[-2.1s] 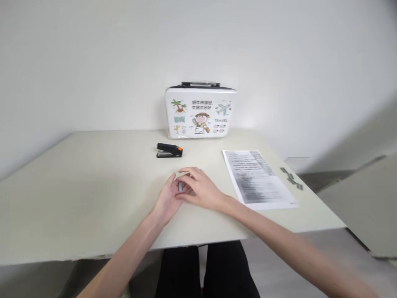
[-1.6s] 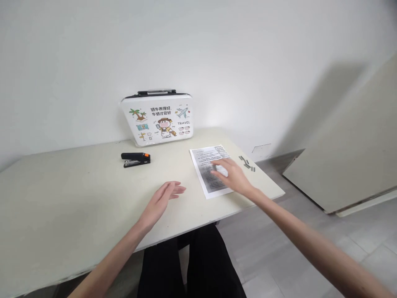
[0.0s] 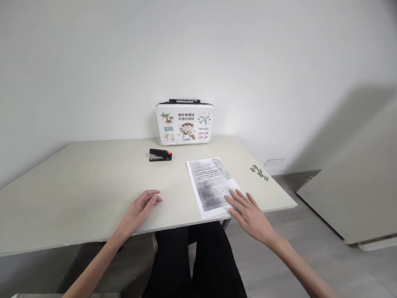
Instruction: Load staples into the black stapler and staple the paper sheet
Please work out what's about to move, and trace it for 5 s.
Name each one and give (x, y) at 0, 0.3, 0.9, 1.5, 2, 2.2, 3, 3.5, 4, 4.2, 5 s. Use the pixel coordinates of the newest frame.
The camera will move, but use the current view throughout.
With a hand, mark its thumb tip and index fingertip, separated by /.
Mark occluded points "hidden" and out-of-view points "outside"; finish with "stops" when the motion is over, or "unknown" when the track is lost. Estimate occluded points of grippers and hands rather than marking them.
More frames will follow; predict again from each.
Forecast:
printed paper sheet: (213, 185) (181, 194) (159, 199) (157, 195) stops
pile of staple strips: (259, 172) (259, 172) (259, 172) (259, 172) (259, 172) (259, 172) (258, 172) (229, 160) (177, 158) (174, 159) (174, 161)
left hand: (158, 197)/(160, 195) (159, 192)/(159, 185) (146, 195)/(144, 183) (159, 161)/(160, 154) (158, 158)/(160, 155) (156, 158)/(158, 156) (142, 182)/(133, 170) (143, 185)/(140, 173) (143, 190)/(143, 176) stops
right hand: (230, 212)/(224, 197) (193, 220)/(188, 205) (197, 212)/(191, 199) (229, 193)/(225, 191) (229, 194)/(224, 191) (229, 193)/(224, 191) (252, 175)/(265, 168) (223, 160)/(226, 157) (175, 154)/(173, 155) (171, 152)/(170, 157) (179, 149)/(173, 153)

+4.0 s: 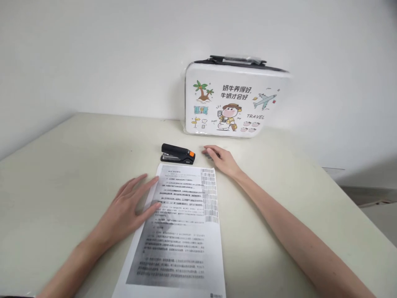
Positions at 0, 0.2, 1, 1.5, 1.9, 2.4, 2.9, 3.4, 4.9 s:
black stapler with orange button: (177, 154) (177, 154) (177, 154) (177, 154) (177, 154) (176, 146) (280, 226) (287, 229) (282, 226)
left hand: (156, 203)/(157, 178) (156, 203)/(158, 178) (157, 203)/(158, 180) (149, 198)/(149, 177) (170, 152)/(173, 137) (175, 148)/(171, 143) (275, 233)/(267, 220) (274, 242)/(267, 227) (222, 150)/(214, 149)
right hand: (207, 149)/(202, 149) (202, 145)/(198, 152) (215, 143)/(202, 145) (276, 199)/(257, 194) (319, 252)/(296, 234) (318, 249)/(295, 231) (340, 241)/(311, 228) (328, 234)/(297, 222) (321, 227)/(296, 218)

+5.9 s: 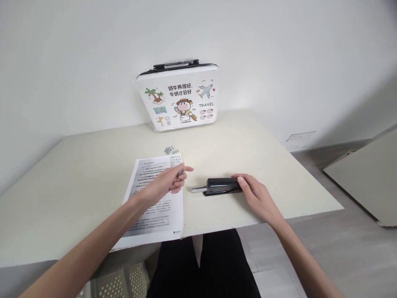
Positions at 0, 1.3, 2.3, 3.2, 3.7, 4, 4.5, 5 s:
silver staple strip: (181, 172) (192, 184) (192, 183) (190, 180) (192, 183) (192, 183) (199, 188) (199, 190)
left hand: (187, 166)/(192, 173) (193, 183)/(204, 177) (194, 180)/(202, 181) (191, 178)/(192, 193) (193, 182)/(196, 180) (197, 186)/(199, 182) (203, 190)/(205, 187) (196, 195)/(199, 191)
right hand: (240, 179)/(232, 179) (240, 179)/(233, 180) (240, 180)/(233, 181) (243, 179)/(234, 180) (244, 179)/(234, 180) (243, 179)/(234, 179) (242, 179)/(234, 179) (234, 187)/(231, 178)

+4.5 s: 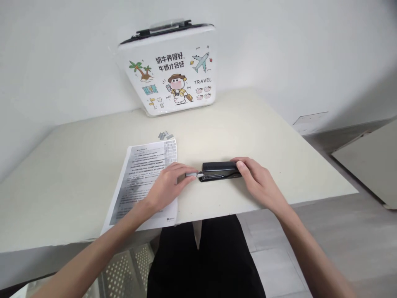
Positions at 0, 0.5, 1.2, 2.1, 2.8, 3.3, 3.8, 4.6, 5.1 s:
black stapler with orange button: (221, 171) (221, 170) (219, 176) (220, 180) (211, 184) (206, 183) (204, 183) (204, 184) (200, 185)
printed paper sheet: (143, 184) (143, 184) (143, 184) (153, 199) (168, 195) (172, 194) (178, 194) (185, 192) (183, 193)
left hand: (195, 176)/(199, 173) (188, 182)/(191, 177) (200, 188)/(198, 172) (175, 231)/(197, 214) (196, 199)/(196, 166) (203, 200)/(202, 168) (209, 201)/(205, 167) (212, 198)/(208, 168) (209, 196)/(203, 168)
right hand: (239, 163)/(231, 164) (229, 172)/(227, 163) (227, 179)/(226, 172) (224, 186)/(226, 175) (199, 164)/(201, 162) (193, 165)/(194, 163) (193, 167)/(195, 165) (195, 170)/(196, 167) (195, 173)/(192, 162)

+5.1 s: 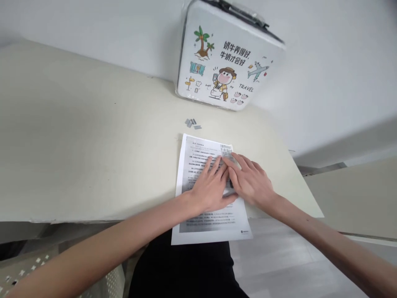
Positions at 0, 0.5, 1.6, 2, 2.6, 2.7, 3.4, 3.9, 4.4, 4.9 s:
black stapler with orange button: (231, 183) (250, 188) (306, 194) (303, 189) (212, 142) (206, 142) (205, 142) (208, 143) (207, 143) (215, 136)
printed paper sheet: (209, 186) (189, 191) (269, 173) (283, 161) (276, 163) stops
silver staple strip: hidden hidden hidden hidden hidden hidden hidden hidden (189, 144) (183, 137)
left hand: (242, 196)/(234, 167) (222, 195)/(218, 164) (257, 199)/(254, 172) (269, 178)/(268, 161) (180, 120)/(169, 134) (179, 120)/(169, 133) (173, 112)/(173, 125) (179, 122)/(191, 131) (176, 127)/(189, 130) (182, 128)/(188, 130)
right hand: (231, 170)/(224, 159) (250, 193)/(245, 181) (307, 200)/(305, 193) (303, 194)/(300, 187) (212, 147)/(213, 141) (208, 145)/(207, 140) (212, 146)/(211, 142) (219, 151)/(211, 149) (213, 152)/(207, 155) (225, 147)/(222, 141)

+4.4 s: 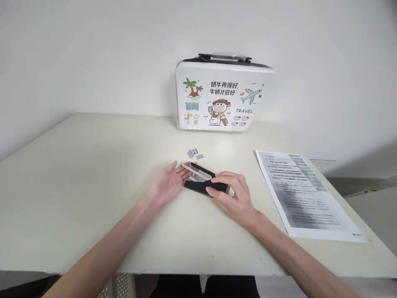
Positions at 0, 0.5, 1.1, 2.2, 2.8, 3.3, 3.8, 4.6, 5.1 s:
black stapler with orange button: (205, 181) (213, 171) (218, 167) (182, 159) (186, 153) stops
silver staple strip: (193, 177) (185, 172) hidden (159, 172) hidden hidden (329, 167) (325, 174) (325, 174)
left hand: (179, 162)/(191, 164) (183, 163)/(189, 164) (188, 168)/(188, 154) (167, 161)/(170, 163) (196, 167)/(211, 178) (201, 170)/(212, 180) (199, 169)/(210, 180) (200, 172)/(193, 188) (185, 163)/(179, 180)
right hand: (213, 188)/(206, 194) (228, 180)/(221, 177) (221, 174)/(227, 167) (185, 163)/(189, 154) (194, 186)/(192, 186) (304, 176)/(295, 180) (323, 168)/(320, 165) (245, 176)/(240, 176) (241, 192)/(235, 185)

